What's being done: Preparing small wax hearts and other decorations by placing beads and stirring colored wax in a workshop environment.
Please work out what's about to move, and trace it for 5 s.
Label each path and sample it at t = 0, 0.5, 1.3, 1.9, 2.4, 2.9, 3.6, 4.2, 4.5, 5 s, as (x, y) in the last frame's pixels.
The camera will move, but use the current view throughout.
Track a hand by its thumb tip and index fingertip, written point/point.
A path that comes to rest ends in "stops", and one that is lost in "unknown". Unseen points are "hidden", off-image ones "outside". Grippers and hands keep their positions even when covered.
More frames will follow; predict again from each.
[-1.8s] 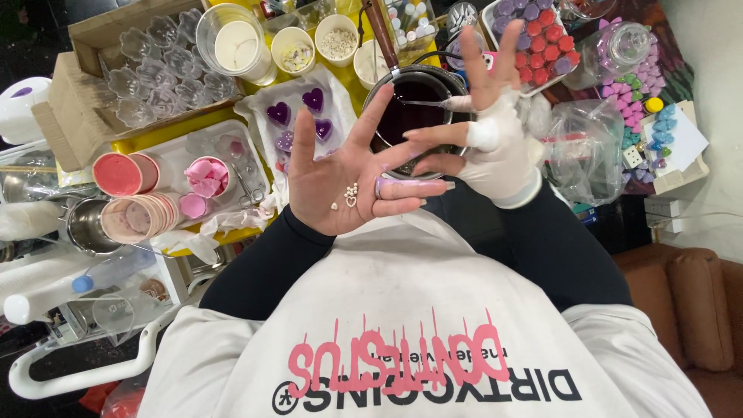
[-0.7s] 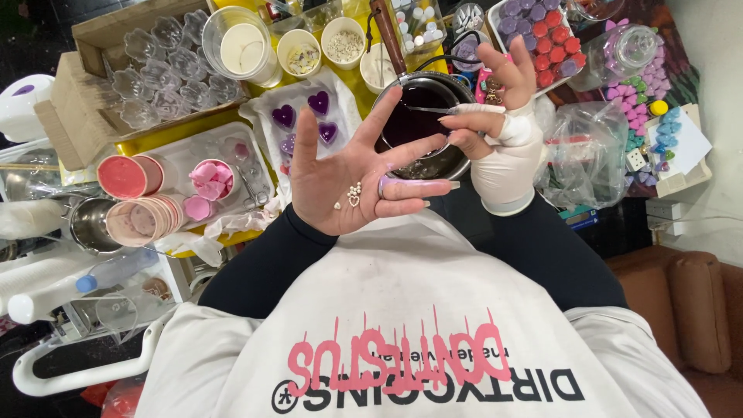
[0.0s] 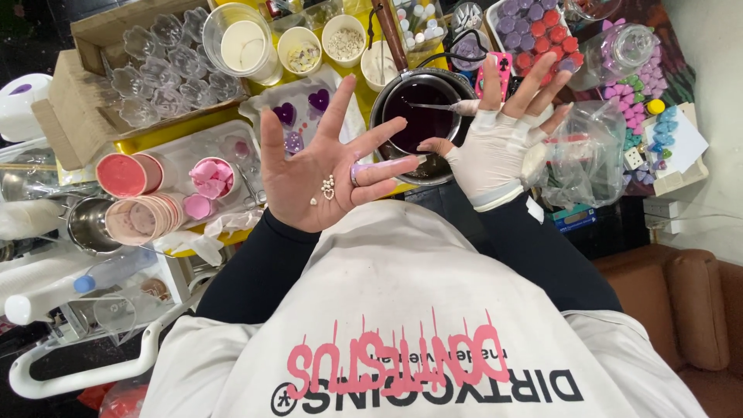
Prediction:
small pearl beads and heart charms: (327, 188) (327, 188) (328, 188) (340, 197) (353, 202) (353, 203) (355, 205) stops
left hand: (261, 112)/(350, 75) (257, 112)/(348, 73) (259, 111)/(350, 73) (283, 113)/(373, 91) (297, 118)/(384, 97) (292, 121)/(380, 94) (294, 122)/(382, 96) (315, 124)/(400, 95) (312, 123)/(401, 95) (305, 125)/(388, 99)
right hand: (422, 146)/(495, 58) (436, 156)/(494, 76) (430, 187)/(445, 127) (464, 148)/(473, 125) (408, 170)/(410, 151) (414, 163)/(422, 158) (412, 180)/(419, 170) (403, 188)/(401, 168) (402, 184)/(402, 171) (410, 184)/(411, 175)

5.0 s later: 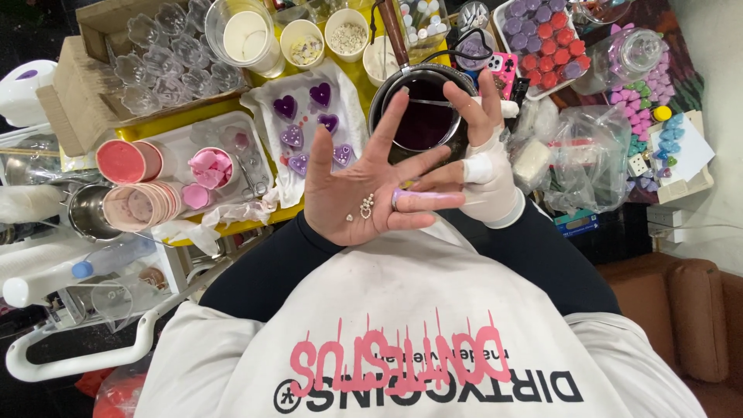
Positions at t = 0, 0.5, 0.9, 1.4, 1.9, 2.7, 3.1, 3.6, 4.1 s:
small pearl beads and heart charms: (366, 207) (338, 196) (335, 195) (332, 194) (331, 195) (330, 194) (334, 197) (356, 206) (354, 205)
left hand: (313, 124)/(397, 101) (269, 118)/(347, 84) (266, 119)/(343, 82) (263, 118)/(340, 83) (261, 119)/(341, 83) (259, 120)/(342, 83) (265, 117)/(350, 84) (294, 121)/(378, 90) (295, 121)/(372, 89)
right hand: (415, 187)/(417, 178) (418, 188)/(432, 124) (426, 196)/(436, 135) (454, 148)/(541, 76) (440, 142)/(545, 30) (438, 141)/(500, 19) (456, 152)/(490, 53) (433, 202)/(435, 166) (430, 195)/(431, 177)

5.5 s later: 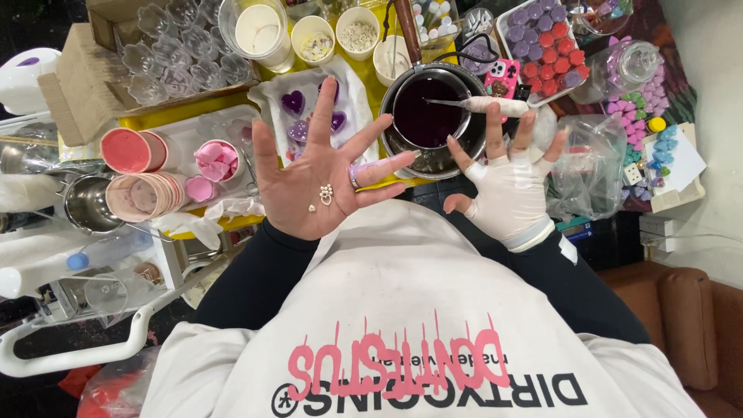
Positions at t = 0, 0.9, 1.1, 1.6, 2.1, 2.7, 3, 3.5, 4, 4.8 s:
small pearl beads and heart charms: (325, 195) (327, 192) (328, 191) (348, 199) (339, 206) (295, 223) (290, 230) (299, 228) (306, 215) (365, 174)
metal stirring rod with ball end: hidden hidden hidden hidden hidden hidden hidden hidden outside (535, 175)
left hand: (250, 121)/(330, 77) (252, 117)/(332, 75) (255, 115)/(337, 74) (284, 116)/(368, 81) (271, 126)/(353, 89) (202, 171)/(271, 111) (196, 191)/(253, 125) (202, 192)/(261, 122) (214, 164)/(286, 101) (304, 96)/(379, 58)
right hand: (437, 201)/(449, 136) (454, 178)/(475, 137) (509, 148)/(494, 130) (428, 194)/(427, 172) (503, 129)/(527, 98) (451, 12)/outside (412, 2)/outside (407, 26)/outside outside (536, 172)/(516, 167)

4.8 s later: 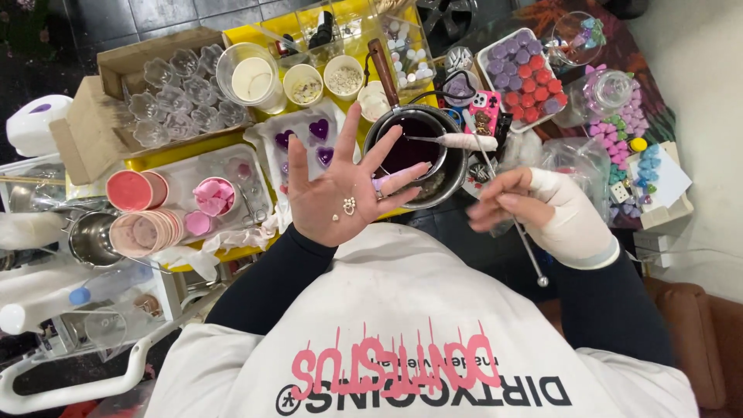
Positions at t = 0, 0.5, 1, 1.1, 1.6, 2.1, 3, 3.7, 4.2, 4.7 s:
small pearl beads and heart charms: (348, 207) (345, 211) (349, 209) (349, 208) (355, 206) (359, 206) (373, 201) (378, 202) (368, 200) (334, 197)
metal stirring rod with ball end: (506, 200) (516, 169) (527, 189) (515, 193) (499, 204) (487, 215) (497, 197) (504, 191) (514, 175) (462, 202)
left hand: (289, 140)/(356, 103) (282, 147)/(348, 108) (285, 148)/(348, 104) (287, 149)/(347, 106) (293, 143)/(354, 101) (299, 140)/(360, 100) (307, 137)/(360, 100) (316, 135)/(366, 100) (304, 137)/(355, 94) (253, 147)/(306, 100)
right hand: (506, 197)/(488, 193) (489, 193)/(494, 183) (545, 204)/(495, 182) (529, 211)/(490, 195) (488, 200)/(479, 205) (473, 204)/(469, 216) (517, 183)/(489, 204) (530, 171)/(506, 199) (566, 156)/(542, 195) (459, 206)/(452, 211)

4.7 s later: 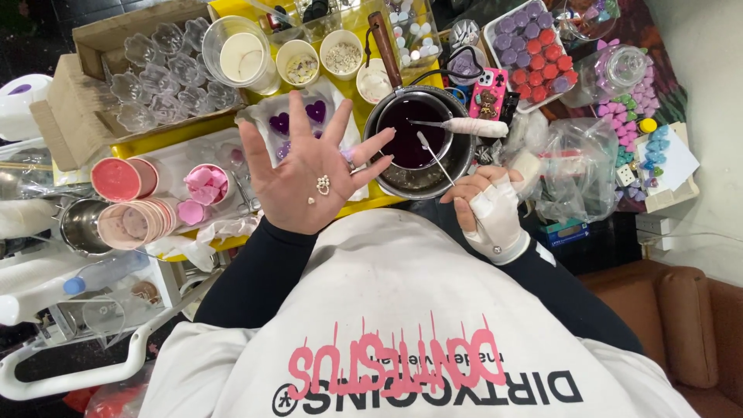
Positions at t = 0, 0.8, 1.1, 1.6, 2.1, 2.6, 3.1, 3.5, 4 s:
metal stirring rod with ball end: (459, 192) (507, 201) (478, 180) (498, 204) (495, 172) (516, 172) (480, 179) (493, 173) (512, 181)
right hand: (455, 196)/(448, 202) (521, 197)/(498, 209) (475, 183)/(467, 188) (491, 204)/(486, 211) (511, 161)/(495, 179) (543, 151)/(529, 180) (479, 184)/(481, 197) (515, 166)/(501, 188) (542, 168)/(530, 198)

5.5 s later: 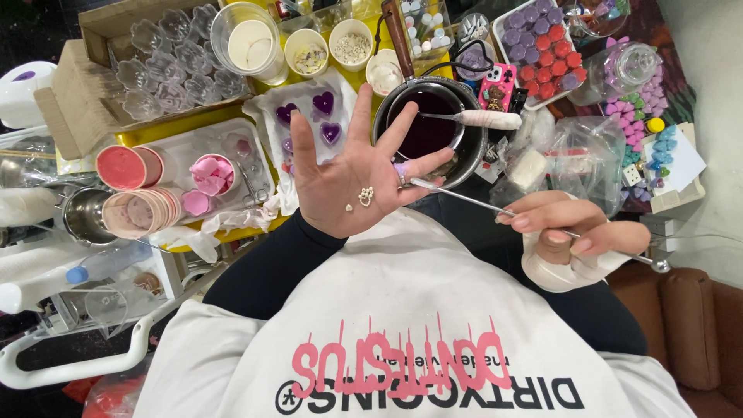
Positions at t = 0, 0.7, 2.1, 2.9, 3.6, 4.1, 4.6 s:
small pearl beads and heart charms: (365, 197) (367, 203) (363, 175) (369, 179) (376, 184) (377, 187) (369, 189)
metal stirring rod with ball end: (535, 223) (525, 215) (538, 164) (521, 198) (508, 203) (501, 176) (502, 145)
left hand: (290, 120)/(369, 77) (289, 125)/(369, 80) (305, 95)/(374, 64) (314, 104)/(377, 68) (324, 103)/(391, 71) (325, 106)/(392, 74) (312, 111)/(377, 76)
right hand: (577, 240)/(583, 232) (561, 232)/(564, 224) (554, 169)/(576, 173) (537, 208)/(560, 208) (519, 210)/(540, 207) (531, 184)/(549, 185) (563, 145)/(568, 151)

